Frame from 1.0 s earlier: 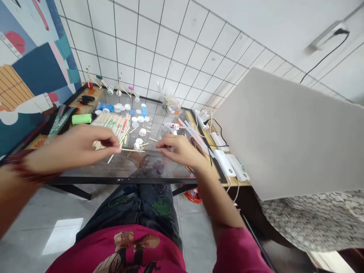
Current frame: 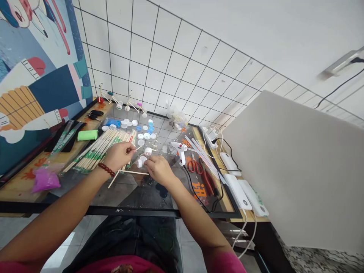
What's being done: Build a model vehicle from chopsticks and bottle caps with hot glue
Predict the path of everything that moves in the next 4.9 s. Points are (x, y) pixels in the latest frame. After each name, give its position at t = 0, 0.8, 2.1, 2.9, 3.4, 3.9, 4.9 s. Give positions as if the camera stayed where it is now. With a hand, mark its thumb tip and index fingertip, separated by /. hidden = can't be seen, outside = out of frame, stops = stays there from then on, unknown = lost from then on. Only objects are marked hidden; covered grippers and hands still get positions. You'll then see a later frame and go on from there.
white bottle cap with a short stick axle: (143, 159) (143, 159) (164, 148) (151, 155) (147, 159) stops
left hand: (135, 150)/(133, 153) (133, 151)/(132, 153) (138, 151)/(137, 153) (148, 161)/(150, 146) (148, 162)/(150, 154) stops
right hand: (145, 165)/(145, 165) (167, 153)/(164, 153) (161, 150)/(161, 153) (149, 161)/(150, 158) (149, 162)/(147, 163) (150, 161)/(148, 162) (152, 157)/(152, 158)

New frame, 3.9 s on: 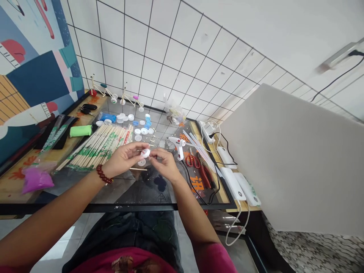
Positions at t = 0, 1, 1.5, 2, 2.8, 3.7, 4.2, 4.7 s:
white bottle cap with a short stick axle: (146, 153) (147, 153) (142, 146) (136, 141) stops
white hot glue gun: (179, 144) (179, 144) (179, 144) (177, 142) (172, 146) stops
left hand: (147, 158)/(149, 146) (148, 159)/(148, 148) (146, 152)/(142, 143) (141, 147)/(136, 139) stops
right hand: (149, 157)/(146, 158) (150, 154)/(150, 154) (153, 155)/(156, 151) (173, 149)/(178, 146) (169, 153)/(167, 151) stops

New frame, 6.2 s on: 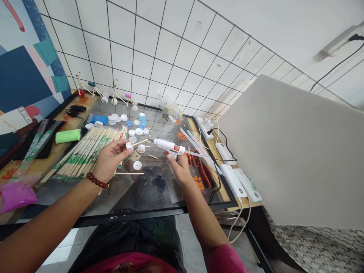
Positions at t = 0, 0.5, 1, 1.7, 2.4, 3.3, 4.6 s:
white bottle cap with a short stick axle: (129, 145) (129, 144) (128, 145) (129, 146) (125, 143) (126, 152) (131, 158)
white bottle cap with a hole: (137, 165) (137, 165) (137, 165) (137, 165) (137, 165) (147, 157) (147, 159)
white hot glue gun: (171, 147) (169, 147) (169, 148) (176, 142) (172, 144) stops
left hand: (136, 150)/(130, 143) (135, 150)/(128, 142) (135, 149)/(128, 142) (135, 150)/(128, 142) (133, 148)/(125, 139) (135, 156)/(133, 148) (140, 161)/(139, 156)
right hand: (167, 155)/(163, 152) (167, 155)/(162, 153) (167, 155)/(162, 154) (172, 149)/(173, 142) (172, 158)/(176, 154) (147, 163)/(149, 157) (147, 163)/(149, 157)

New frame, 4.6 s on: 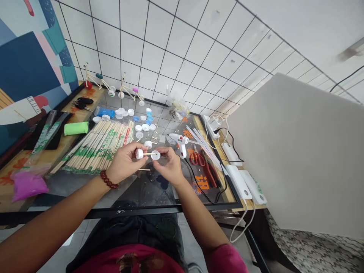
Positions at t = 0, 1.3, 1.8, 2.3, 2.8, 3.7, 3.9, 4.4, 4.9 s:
white bottle cap with a short stick axle: (139, 154) (138, 159) (137, 160) (139, 162) (139, 162) (138, 158) hidden hidden hidden
left hand: (149, 157)/(147, 152) (145, 156)/(147, 158) (143, 157)/(147, 157) (144, 158)/(148, 158) (144, 158)/(148, 159) (147, 160)/(150, 154) (147, 159)/(150, 159) (143, 159)/(147, 165) (145, 160)/(146, 166)
right hand: (154, 160)/(157, 153) (152, 162)/(153, 155) (151, 164)/(149, 154) (151, 165)/(150, 155) (151, 165)/(148, 156) (150, 166)/(151, 158) (150, 166)/(150, 158) stops

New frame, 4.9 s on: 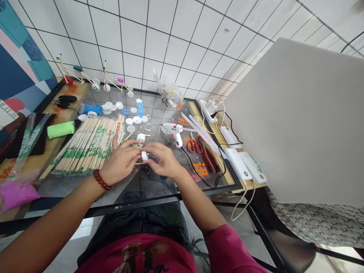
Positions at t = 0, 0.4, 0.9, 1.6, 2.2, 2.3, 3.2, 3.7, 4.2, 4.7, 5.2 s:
white bottle cap with a hole: (144, 155) (144, 156) (145, 155) (144, 156) (144, 156) (144, 156) (160, 161) (162, 161) (162, 163) stops
left hand: (138, 154)/(140, 161) (135, 153)/(138, 160) (139, 154)/(143, 157) (136, 154)/(138, 163) (136, 154)/(141, 160) (137, 154)/(141, 160) (147, 167)/(143, 155) (150, 167)/(152, 162) (148, 167)/(154, 158) (156, 166)/(162, 163) (155, 165)/(160, 165)
right hand: (145, 159)/(140, 152) (144, 160)/(139, 153) (144, 159)/(141, 152) (144, 160)/(139, 152) (144, 160)/(139, 152) (144, 160)/(139, 152) (158, 169)/(158, 156) (159, 168)/(158, 158) (158, 169)/(157, 161) stops

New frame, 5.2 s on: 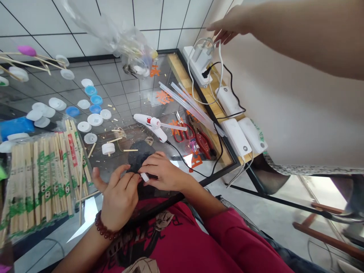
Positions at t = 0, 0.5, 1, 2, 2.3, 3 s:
white bottle cap with a hole: (144, 177) (145, 176) (143, 177) (144, 179) (144, 179) (137, 186)
left hand: (136, 182)/(143, 178) (128, 193)/(124, 180) (127, 192)/(123, 178) (116, 196)/(118, 181) (99, 203)/(113, 196) (94, 157)/(105, 142)
right hand: (142, 182)/(139, 174) (142, 189)/(136, 168) (143, 190)/(136, 170) (143, 191)/(138, 175) (143, 190)/(140, 176) (135, 168)/(130, 163)

